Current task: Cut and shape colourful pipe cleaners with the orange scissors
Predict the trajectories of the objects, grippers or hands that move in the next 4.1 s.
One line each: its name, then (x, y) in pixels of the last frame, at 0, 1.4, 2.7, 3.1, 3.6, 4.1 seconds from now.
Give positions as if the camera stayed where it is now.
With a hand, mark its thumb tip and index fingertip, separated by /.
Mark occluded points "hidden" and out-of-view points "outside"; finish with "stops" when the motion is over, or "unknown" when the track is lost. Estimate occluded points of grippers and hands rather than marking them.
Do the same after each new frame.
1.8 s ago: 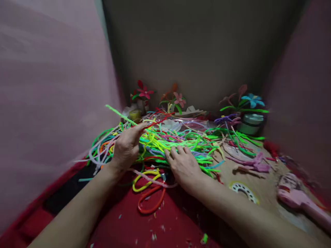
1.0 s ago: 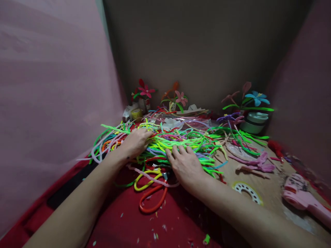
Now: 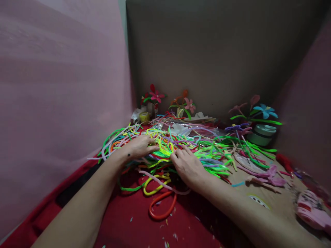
pile of colourful pipe cleaners: (165, 150) (157, 150) (161, 145) (162, 146) (159, 150) (159, 151)
pale pink pipe cleaner: hidden (140, 164) (143, 149) (143, 149) (141, 151) (144, 146)
left hand: (160, 148)/(156, 151) (149, 144)/(146, 145) (137, 129)/(139, 129) (137, 129)/(140, 128) (140, 125)/(140, 126) (137, 124)/(137, 124)
right hand: (175, 161)/(173, 160) (176, 158)/(167, 147) (176, 142)/(174, 140) (177, 142)/(174, 137) (169, 160)/(171, 134) (174, 151)/(169, 138)

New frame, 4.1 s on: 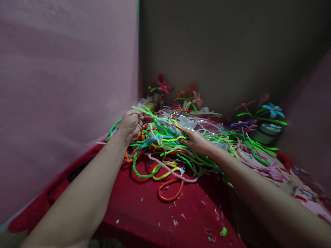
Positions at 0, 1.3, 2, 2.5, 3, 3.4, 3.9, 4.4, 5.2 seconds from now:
pile of colourful pipe cleaners: (167, 140) (167, 141) (170, 141) (174, 139) (174, 138) (173, 137) (171, 141) (173, 141) (177, 141)
pale pink pipe cleaner: (153, 134) (155, 134) (167, 128) (175, 121) (172, 116) (181, 122) (164, 116) (189, 134) (178, 147)
left hand: (146, 112)/(146, 112) (147, 103)/(145, 112) (169, 127)/(166, 133) (176, 123)/(175, 127) (173, 119)/(174, 119) (184, 127)/(181, 130) (171, 114)/(167, 118) (196, 136)/(199, 134) (166, 125)/(164, 128)
right hand: (181, 141)/(176, 129) (177, 148)/(178, 127) (178, 145)/(178, 129) (177, 144)/(177, 129) (178, 142)/(177, 128) (179, 142)/(180, 128) (181, 145)/(180, 130) unknown

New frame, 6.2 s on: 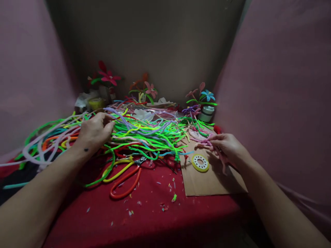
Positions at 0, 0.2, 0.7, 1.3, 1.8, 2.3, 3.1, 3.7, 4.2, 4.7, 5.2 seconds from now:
pile of colourful pipe cleaners: (131, 135) (131, 135) (131, 135) (132, 135) (125, 136) (117, 134) (126, 132) (123, 133) (118, 133) (131, 121) (134, 127)
pale pink pipe cleaner: (216, 148) (216, 151) (216, 155) (214, 155) (194, 135) (149, 144) (167, 123) (165, 117) (166, 117) (176, 115) (168, 118)
left hand: (114, 123)/(114, 120) (114, 123)/(114, 121) (114, 124)/(115, 123) (114, 123)/(115, 124) (114, 118)/(116, 117) (132, 138)/(133, 126) (127, 131)/(128, 132) (127, 144)/(132, 133) (133, 151)/(135, 136) (123, 112)/(126, 115) (132, 119)/(132, 115)
right hand: (209, 143)/(208, 142) (209, 145)/(211, 144) (211, 151)/(211, 147) (209, 149)/(209, 147) (192, 145)/(190, 138) (144, 138)/(147, 132) (164, 125)/(166, 116) (164, 125)/(163, 125) (166, 126)/(165, 126) (175, 125)/(173, 123) (170, 127)/(166, 124)

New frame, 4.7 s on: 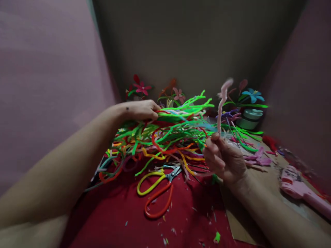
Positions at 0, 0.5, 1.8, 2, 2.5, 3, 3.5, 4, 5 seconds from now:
pile of colourful pipe cleaners: (163, 131) (165, 135) (164, 137) (164, 137) (163, 138) (158, 139) (157, 139) (161, 135) (161, 135)
pale pink pipe cleaner: (219, 127) (205, 129) (217, 123) (223, 120) (201, 135) (195, 143) (207, 133) (207, 132) (237, 117)
pale pink pipe cleaner: hidden hidden hidden hidden hidden (128, 128) (124, 149) hidden hidden
left hand: (155, 121)/(158, 123) (163, 127)/(162, 122) unknown
right hand: (218, 140)/(215, 137) (207, 139)/(203, 136) (218, 133)/(217, 130) (226, 130)/(225, 125) (203, 144)/(200, 145) (197, 152)/(193, 154) (206, 141)/(205, 142) (203, 140)/(201, 140) (232, 127)/(234, 127)

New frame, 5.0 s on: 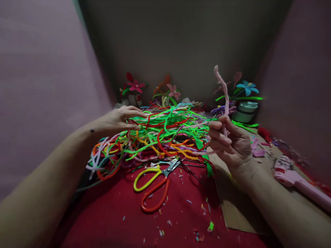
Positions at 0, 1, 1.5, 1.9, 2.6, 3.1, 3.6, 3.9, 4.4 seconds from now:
pale pink pipe cleaner: (227, 110) (215, 119) (203, 125) (185, 136) (182, 139) (178, 136) (161, 147) (160, 152) (170, 151)
pale pink pipe cleaner: hidden hidden (111, 136) (110, 181) (166, 137) (166, 137) (158, 148) (157, 153) (168, 153)
left hand: (142, 127)/(149, 120) (134, 136)/(139, 126) (107, 110)/(112, 110) (146, 116)/(152, 121) (150, 105)/(148, 108) (183, 144)/(184, 150) (159, 130)/(157, 139) (155, 130)/(152, 136) (169, 138)/(162, 146)
right hand: (222, 121)/(223, 121) (214, 128)/(213, 126) (205, 136)/(203, 137) (187, 155)/(181, 150) (178, 158)/(173, 166) (179, 159)/(174, 168) (171, 170)/(167, 178) (170, 181)/(164, 185) (172, 166)/(167, 174)

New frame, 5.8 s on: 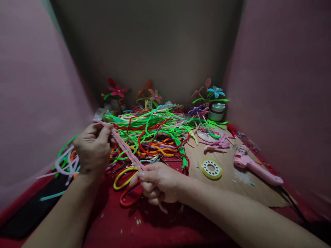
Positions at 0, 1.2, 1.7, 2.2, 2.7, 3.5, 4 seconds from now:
pale pink pipe cleaner: (127, 147) (133, 147) (135, 147) (139, 149) (155, 152) (165, 145) (170, 141)
pale pink pipe cleaner: (125, 149) (131, 149) (132, 149) (136, 148) (148, 152) (162, 144) (168, 140)
left hand: (114, 127)/(113, 127) (137, 144)/(136, 150) (139, 141)/(137, 145) (142, 146)/(140, 152) (153, 171)/(148, 175) (157, 162)/(160, 167) (159, 163)/(157, 170)
right hand: (136, 177)/(134, 186) (139, 174)/(132, 184) (138, 172)/(132, 182) (138, 172)/(134, 181) (148, 155)/(144, 157) (163, 138)/(163, 141) (171, 129)/(171, 131)

